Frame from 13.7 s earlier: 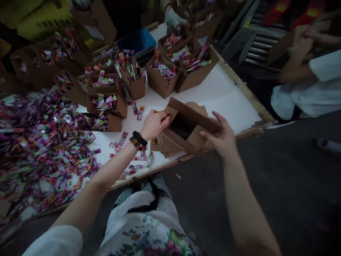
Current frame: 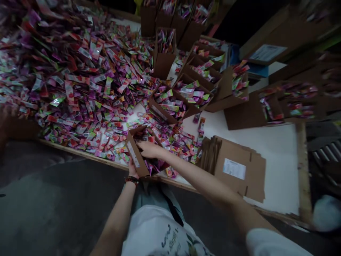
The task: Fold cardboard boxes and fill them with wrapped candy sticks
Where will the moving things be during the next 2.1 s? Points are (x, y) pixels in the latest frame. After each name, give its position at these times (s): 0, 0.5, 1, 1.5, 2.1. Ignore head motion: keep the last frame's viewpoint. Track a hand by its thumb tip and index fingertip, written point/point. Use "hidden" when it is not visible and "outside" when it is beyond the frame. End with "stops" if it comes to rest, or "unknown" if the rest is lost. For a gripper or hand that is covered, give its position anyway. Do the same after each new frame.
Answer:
right hand: (138, 152)/(132, 147) (164, 151)/(164, 130) (171, 144)/(164, 135) (161, 155)/(154, 135) (149, 151)/(144, 151)

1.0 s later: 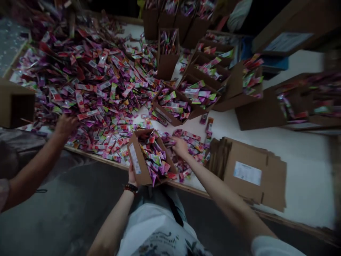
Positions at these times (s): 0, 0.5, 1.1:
left hand: (132, 161)/(140, 161) (140, 158)/(148, 155) (139, 156)/(147, 153)
right hand: (175, 146)/(169, 137) (164, 158)/(158, 138) (153, 154)/(149, 154)

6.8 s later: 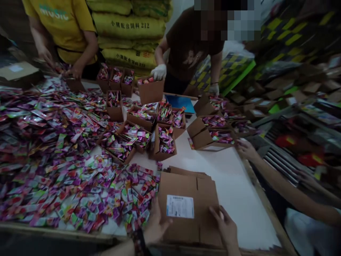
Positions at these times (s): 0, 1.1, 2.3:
brown cardboard box with white label: (188, 209) (106, 227) (43, 232)
left hand: (170, 219)/(157, 198) (89, 216)/(90, 221) (26, 250)/(3, 221)
right hand: (211, 208)/(217, 207) (113, 219)/(118, 195) (122, 179)/(138, 177)

